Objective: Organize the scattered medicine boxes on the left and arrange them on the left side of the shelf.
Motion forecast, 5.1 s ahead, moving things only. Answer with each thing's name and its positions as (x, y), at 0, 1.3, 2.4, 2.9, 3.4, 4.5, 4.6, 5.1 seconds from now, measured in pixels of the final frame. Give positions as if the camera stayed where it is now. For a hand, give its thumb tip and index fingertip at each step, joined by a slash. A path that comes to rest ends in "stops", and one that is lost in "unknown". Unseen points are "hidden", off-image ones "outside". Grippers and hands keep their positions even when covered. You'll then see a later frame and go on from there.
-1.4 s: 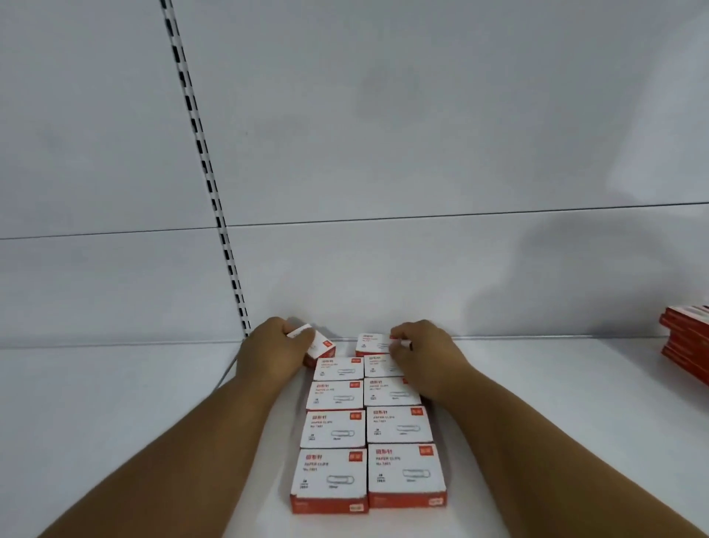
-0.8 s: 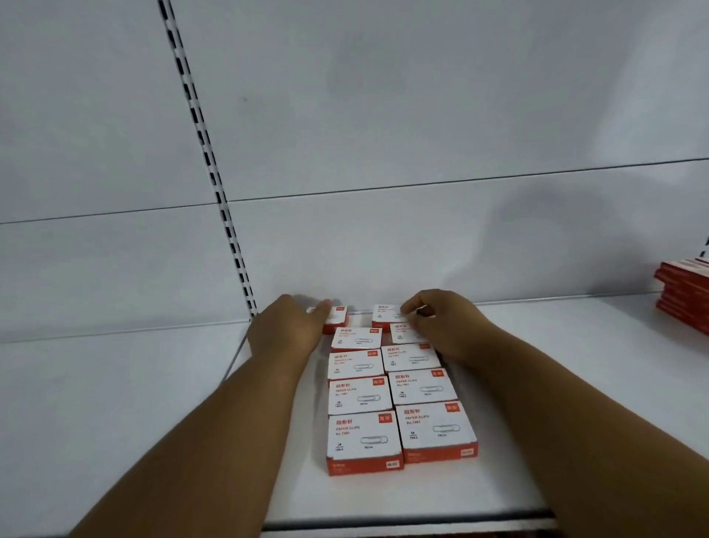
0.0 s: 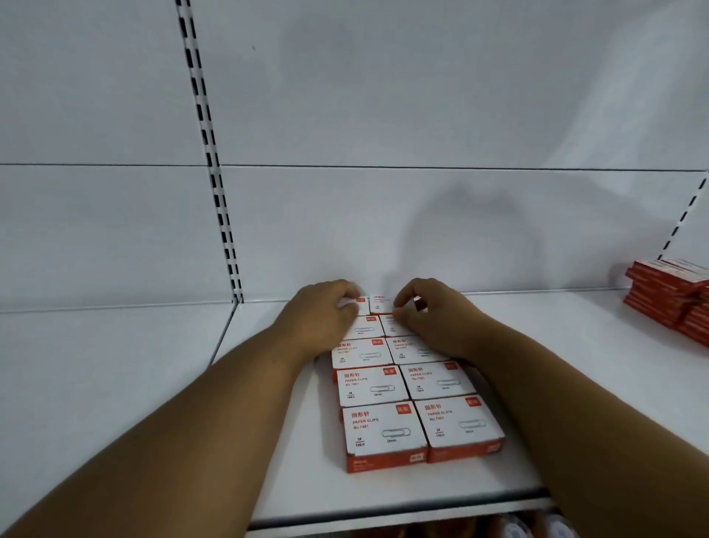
left hand: (354, 300)/(363, 294) (409, 447)/(403, 357) (350, 362)/(322, 414) (346, 362)/(320, 410) (340, 332)/(327, 359) (337, 296)/(322, 315) stops
right hand: (391, 306)/(393, 303) (423, 462)/(411, 366) (436, 361)/(477, 398) (437, 354)/(472, 395) (434, 332)/(437, 343) (405, 297)/(425, 321) (405, 297)/(422, 319) (410, 294)/(423, 319)

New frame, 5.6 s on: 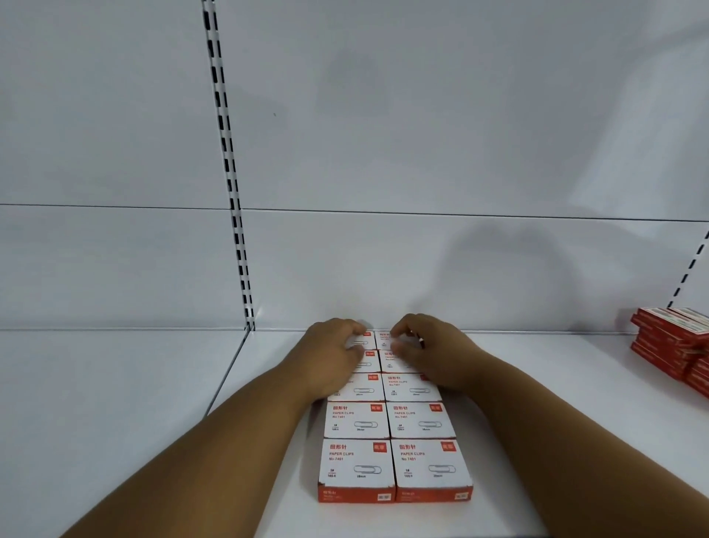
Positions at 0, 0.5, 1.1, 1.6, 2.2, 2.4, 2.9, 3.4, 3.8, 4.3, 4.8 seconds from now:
left hand: (363, 338)/(368, 321) (360, 338)/(367, 322) (394, 506)/(392, 391) (390, 487)/(389, 392) (392, 474)/(388, 379) (315, 398)/(298, 432) (352, 442)/(310, 480) (336, 400)/(309, 449) (341, 406)/(317, 448) (356, 408)/(331, 396) (385, 480)/(394, 401)
right hand: (390, 339)/(391, 336) (387, 338)/(390, 336) (416, 511)/(400, 387) (407, 493)/(396, 388) (406, 494)/(400, 384) (460, 396)/(478, 417) (428, 440)/(478, 481) (436, 401)/(469, 444) (434, 402)/(457, 438) (437, 400)/(450, 407) (406, 488)/(390, 410)

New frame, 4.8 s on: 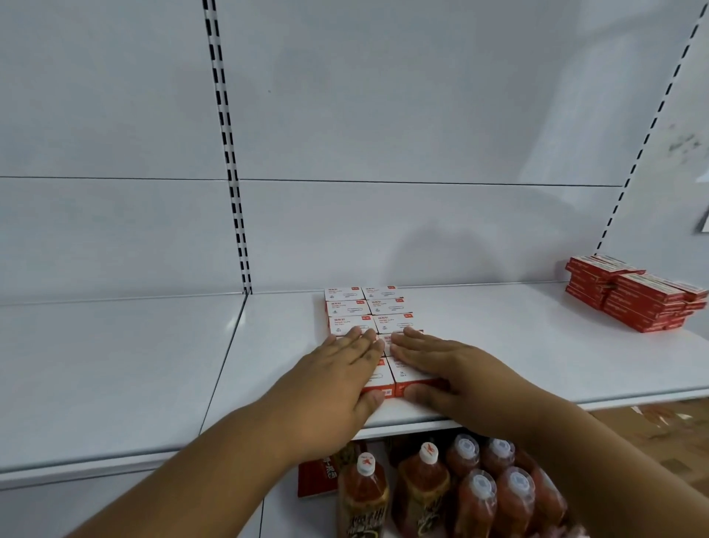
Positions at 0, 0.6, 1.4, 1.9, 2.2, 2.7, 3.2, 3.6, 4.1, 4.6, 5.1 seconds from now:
left hand: (386, 384)/(388, 328) (369, 339)/(367, 301) (338, 299)/(336, 308) (337, 318)/(323, 347) (332, 306)/(317, 339) (335, 300)/(326, 320) (328, 286)/(320, 307) (331, 285)/(322, 307) (355, 292)/(358, 281) (357, 290)/(360, 281) (420, 277)/(429, 266)
right hand: (402, 388)/(385, 336) (411, 337)/(399, 307) (409, 300)/(406, 303) (406, 314)/(423, 339) (408, 303)/(420, 324) (398, 296)/(411, 319) (392, 284)/(403, 304) (390, 285)/(404, 303) (370, 294)/(367, 287) (371, 294)/(370, 291) (443, 263)/(443, 246)

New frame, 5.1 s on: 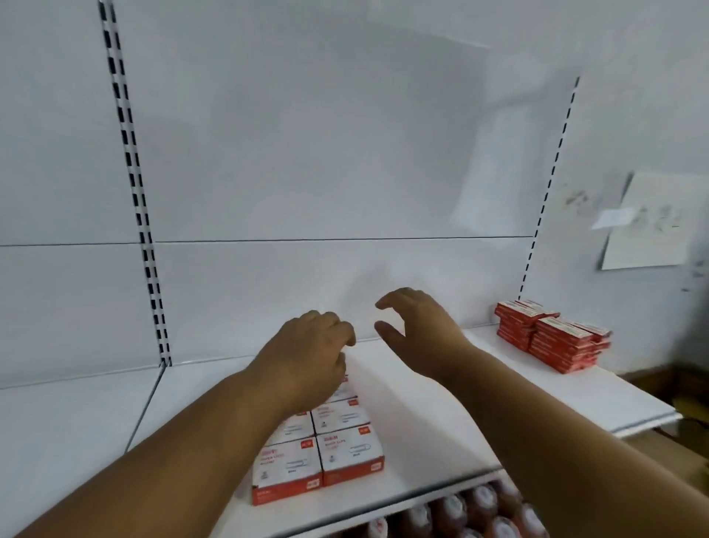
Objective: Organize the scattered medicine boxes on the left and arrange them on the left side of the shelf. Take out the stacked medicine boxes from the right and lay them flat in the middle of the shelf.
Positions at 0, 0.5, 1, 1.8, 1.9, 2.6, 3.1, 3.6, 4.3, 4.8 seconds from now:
small red and white staple box: (563, 328) (582, 328) (598, 328) (566, 372) (551, 382) (493, 425) (509, 424) (511, 419) (505, 420) (502, 420)
small red and white staple box: (587, 328) (607, 325) (623, 322) (614, 365) (595, 375) (531, 414) (545, 413) (538, 412) stops
left hand: (352, 341)/(362, 327) (551, 344)/(554, 340) (579, 328)/(566, 343) (523, 365)/(525, 351) (518, 377)/(515, 363) (487, 431)/(466, 399) (504, 428)/(484, 401) (520, 422)/(499, 399) (573, 368)/(549, 346) (581, 334)/(573, 360)
right hand: (377, 322)/(377, 303) (565, 319)/(562, 302) (589, 319)/(582, 310) (572, 364)/(566, 351) (558, 377)/(549, 363) (522, 421)/(500, 394) (537, 425)/(517, 406) (536, 425)/(521, 410) (588, 351)/(583, 340) (600, 336)/(592, 326)

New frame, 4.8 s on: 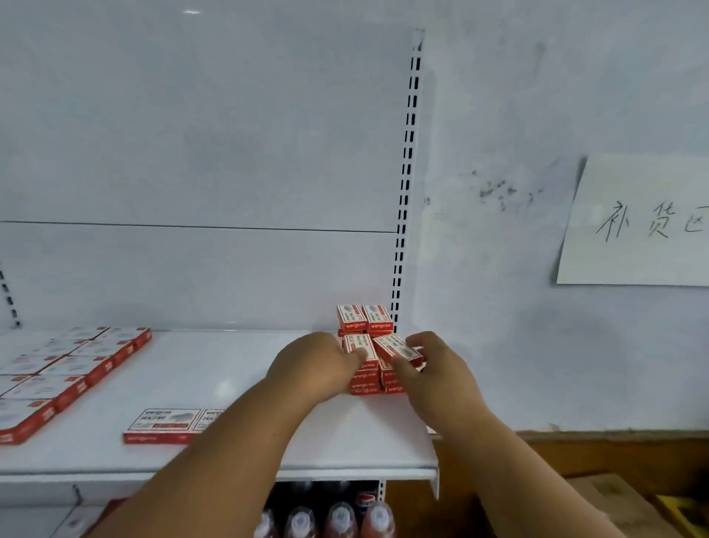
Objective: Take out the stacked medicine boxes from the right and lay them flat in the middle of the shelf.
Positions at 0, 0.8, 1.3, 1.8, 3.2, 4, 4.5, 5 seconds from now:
small red and white staple box: (164, 422) (164, 422) (164, 422) (164, 422) (182, 424) (165, 421) stops
small red and white staple box: (359, 348) (229, 335) (182, 374) (198, 397) (201, 398) (168, 397) (183, 398) (184, 397)
small red and white staple box: (398, 351) (300, 338) (247, 386) (233, 398) (216, 398) (224, 398) (219, 398) (228, 397)
left hand: (367, 347)/(342, 376) (234, 333)/(223, 305) (177, 353)/(182, 348) (193, 397)/(208, 384) (196, 435)/(219, 371) (171, 415)/(186, 371) (178, 433)/(202, 395) (294, 371)/(298, 358)
right hand: (395, 354)/(403, 341) (310, 348)/(311, 331) (257, 373)/(255, 363) (229, 397)/(229, 385) (206, 419)/(218, 395) (210, 409)/(233, 383) (201, 430)/(212, 411) (351, 360)/(355, 352)

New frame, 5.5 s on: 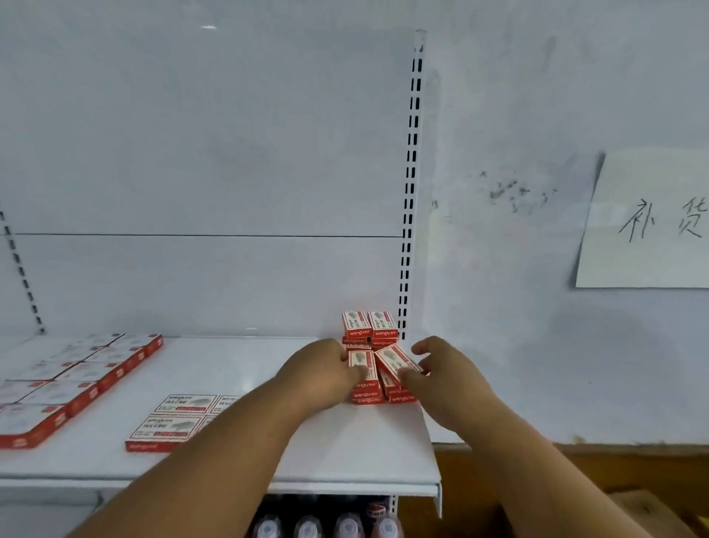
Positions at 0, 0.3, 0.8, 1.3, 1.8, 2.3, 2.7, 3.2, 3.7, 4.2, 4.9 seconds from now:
small red and white staple box: (362, 366) (351, 328) (268, 335) (163, 374) (148, 381) (118, 383) (60, 388) stops
small red and white staple box: (398, 362) (424, 331) (346, 341) (225, 373) (188, 381) (173, 385) (135, 388) stops
left hand: (369, 366)/(357, 366) (335, 340)/(341, 326) (254, 342)/(265, 316) (185, 358)/(195, 356) (209, 377)/(223, 367) (206, 375)/(222, 371) (194, 423)/(218, 370) (179, 403)/(201, 357) (181, 409)/(203, 362) (166, 388)/(170, 394) (187, 440)/(215, 377)
right hand: (402, 365)/(411, 346) (412, 351)/(416, 323) (353, 340)/(360, 327) (260, 369)/(250, 355) (245, 377)/(237, 376) (249, 377)/(235, 381) (216, 412)/(242, 372) (229, 392)/(252, 378) (225, 397)/(248, 371) (229, 404)/(262, 374) (210, 417)/(235, 376)

